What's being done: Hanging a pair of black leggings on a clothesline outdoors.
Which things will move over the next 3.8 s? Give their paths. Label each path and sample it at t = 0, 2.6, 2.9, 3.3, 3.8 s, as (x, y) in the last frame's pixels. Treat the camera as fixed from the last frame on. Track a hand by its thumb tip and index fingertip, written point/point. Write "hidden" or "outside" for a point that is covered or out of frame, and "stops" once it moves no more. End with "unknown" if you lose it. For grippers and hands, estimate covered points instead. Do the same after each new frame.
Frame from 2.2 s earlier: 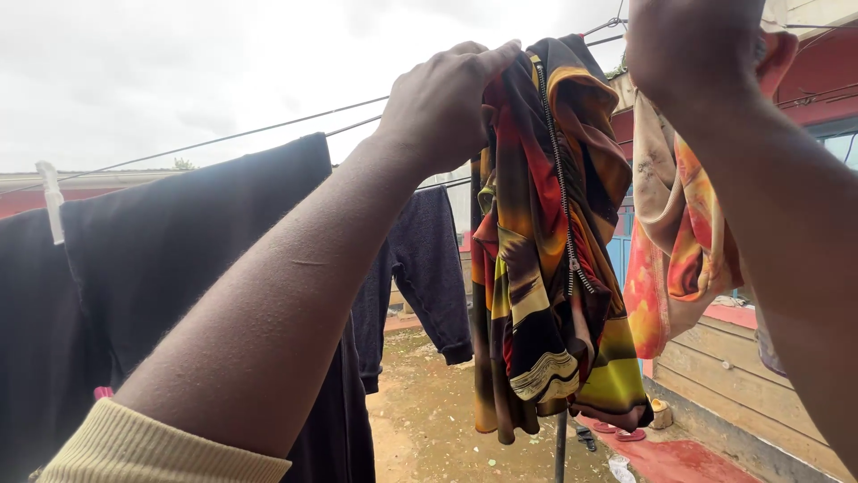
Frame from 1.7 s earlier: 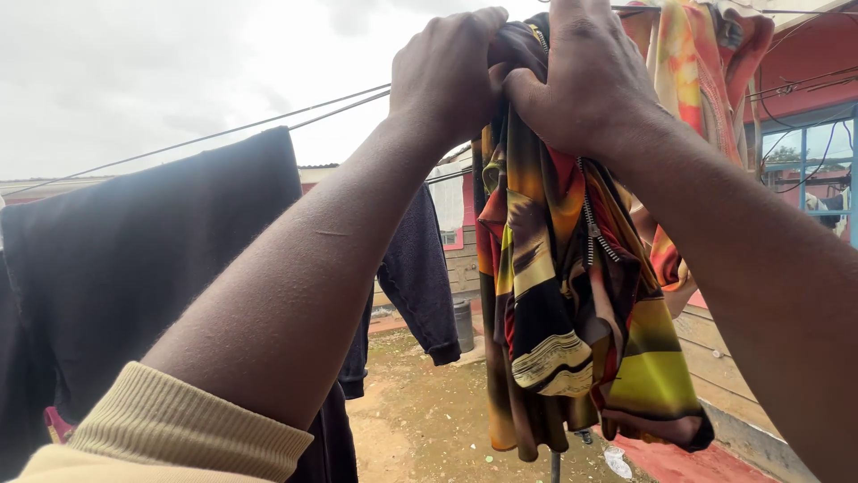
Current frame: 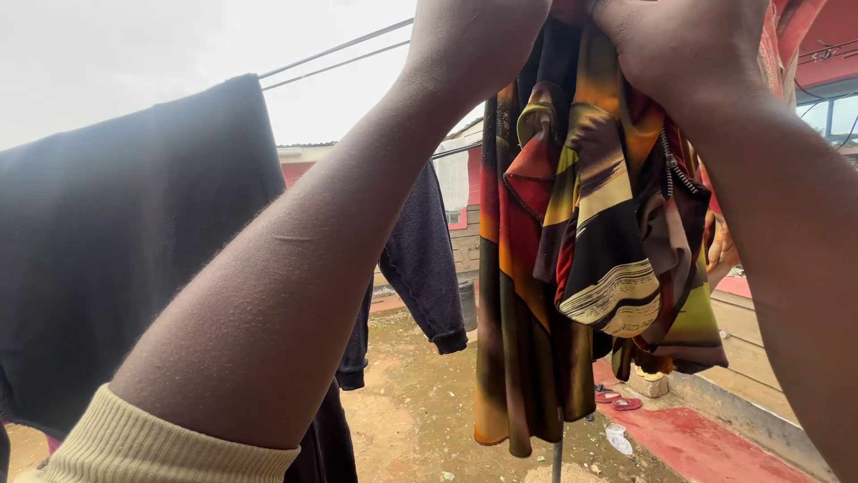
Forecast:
multicolored patterned garment with zipper: (590, 215) (514, 182) (517, 185) (514, 183) (488, 196)

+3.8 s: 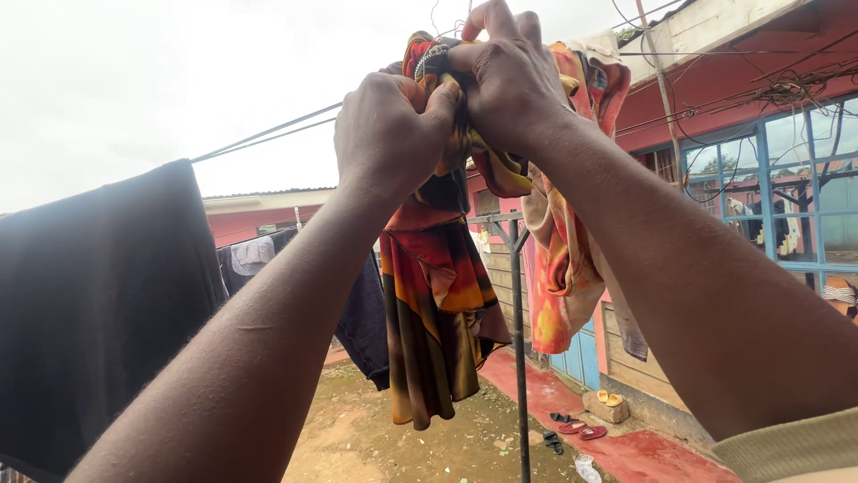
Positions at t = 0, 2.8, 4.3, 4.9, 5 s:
multicolored patterned garment with zipper: (440, 228) (573, 228) (630, 387) stops
black leggings: (74, 315) (149, 304) (384, 317) (391, 306) (391, 307)
left hand: (451, 87)/(432, 135) (430, 104)/(415, 134) (296, 203)/(294, 205) (301, 192)/(293, 208) (299, 193)/(290, 208)
right hand: (451, 87)/(438, 67) (584, 83)/(600, 92) (518, 129)/(512, 145) unknown

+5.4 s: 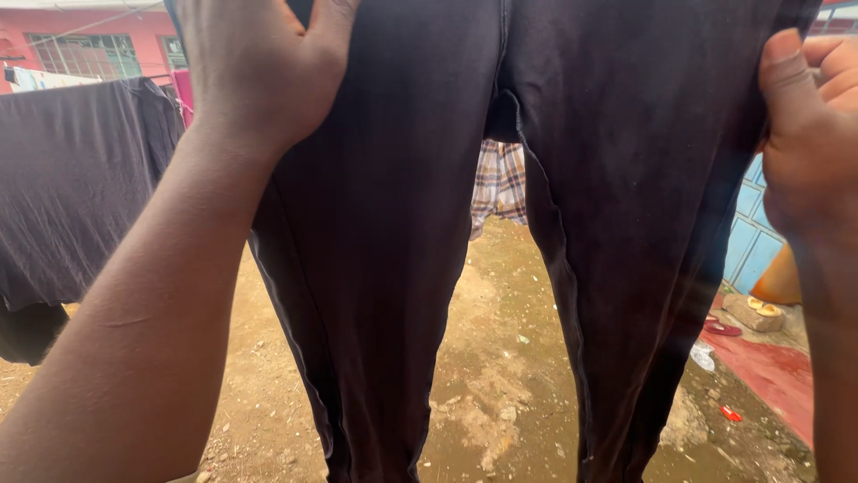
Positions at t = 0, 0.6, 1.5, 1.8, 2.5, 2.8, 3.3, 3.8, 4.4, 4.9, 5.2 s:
black leggings: (503, 114) (590, 220) (501, 330) (486, 350) (575, 453) (605, 463) (615, 473) (619, 467) (615, 452) (621, 458) (657, 464)
right hand: (793, 47)/(762, 66) outside (841, 437)/(838, 445) outside outside outside outside outside outside outside outside

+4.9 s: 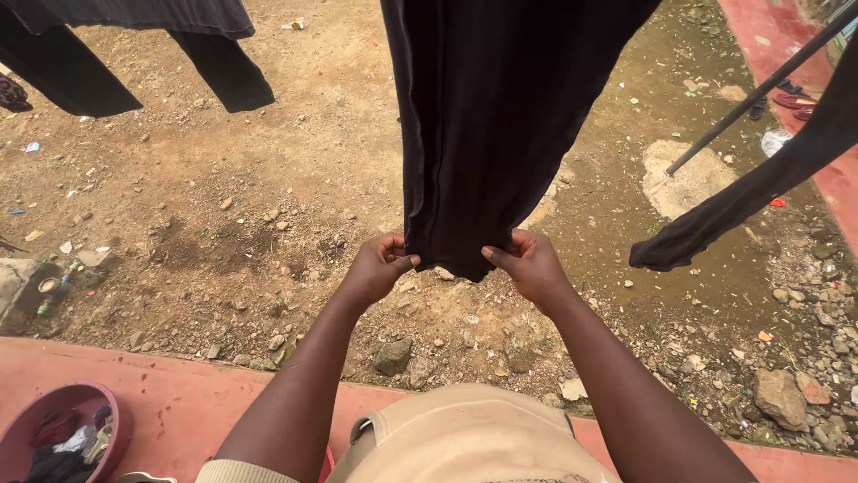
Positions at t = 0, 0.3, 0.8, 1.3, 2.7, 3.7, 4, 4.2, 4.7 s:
black leggings: (485, 107) (503, 103) (497, 97) (499, 98) (646, 81) (535, 83) (528, 87) (522, 86) (514, 83)
left hand: (418, 260)/(414, 253) (426, 237)/(423, 217) (419, 242)/(421, 239) (420, 252)/(421, 250) (493, 228)/(484, 201) (503, 231)/(501, 224) (495, 228)/(492, 217) (497, 230)/(494, 216) (478, 236)/(479, 230)
right hand: (484, 253)/(483, 244) (486, 260)/(485, 254) (494, 261)/(492, 255) (486, 274)/(486, 265) (615, 222)/(661, 172) (552, 222)/(551, 208) (555, 212)/(551, 202) (543, 227)/(554, 212) (549, 245)/(548, 240)

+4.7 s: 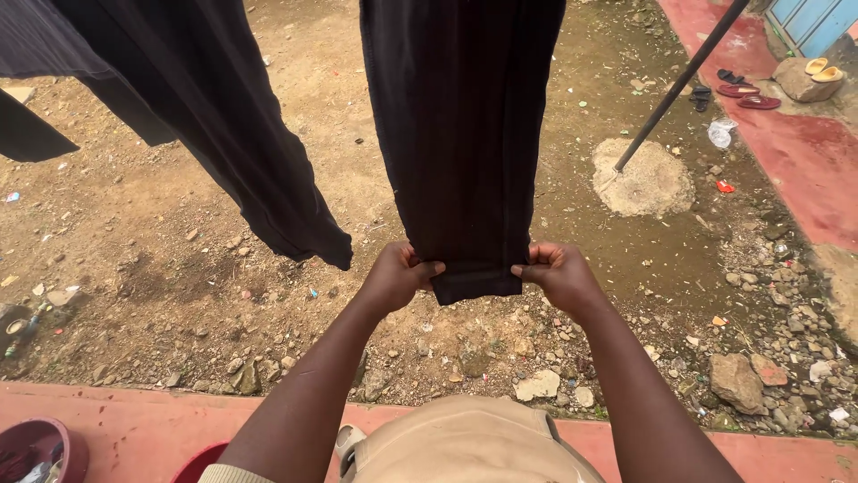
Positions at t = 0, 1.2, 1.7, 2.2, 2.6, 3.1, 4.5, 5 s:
black leggings: (463, 114) (450, 82) (447, 55) (427, 32) (412, 24) (416, 54) (428, 79) (427, 71)
left hand: (442, 266)/(443, 259) (410, 213)/(414, 216) (391, 164)/(397, 153) (358, 142)/(363, 146) (380, 162)/(380, 134) (381, 177)/(387, 175) (420, 227)/(423, 225) (420, 224)/(422, 211)
right hand: (514, 271)/(513, 266) (518, 216)/(510, 204) (499, 163)/(490, 153) (507, 152)/(489, 165) (469, 170)/(472, 155) (493, 170)/(488, 165) (490, 238)/(490, 233) (481, 173)/(479, 147)

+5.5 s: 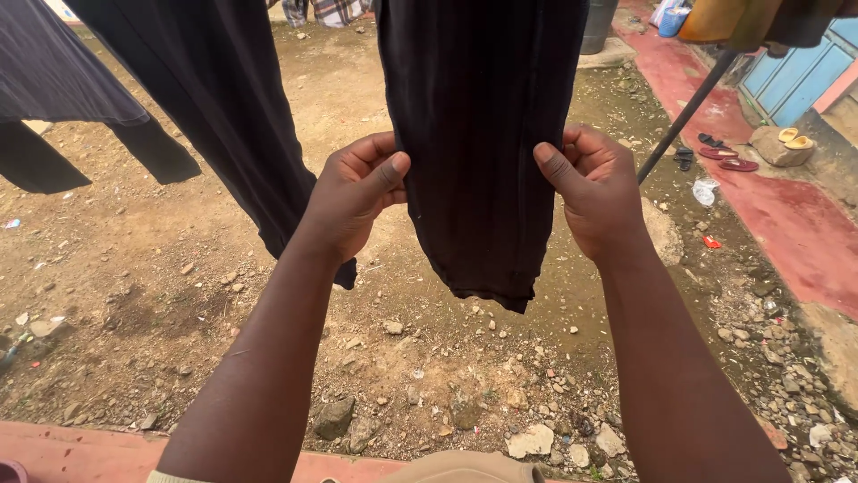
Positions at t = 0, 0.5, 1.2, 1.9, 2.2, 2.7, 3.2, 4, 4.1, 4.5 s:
black leggings: (476, 114) (459, 66) outside outside outside outside outside outside outside outside
left hand: (402, 156)/(417, 145) (381, 119)/(386, 108) (344, 50)/(361, 51) (298, 5)/(319, 15) outside outside outside outside outside outside
right hand: (542, 150)/(532, 140) (527, 133)/(516, 123) (513, 72)/(503, 70) outside outside outside outside outside outside outside

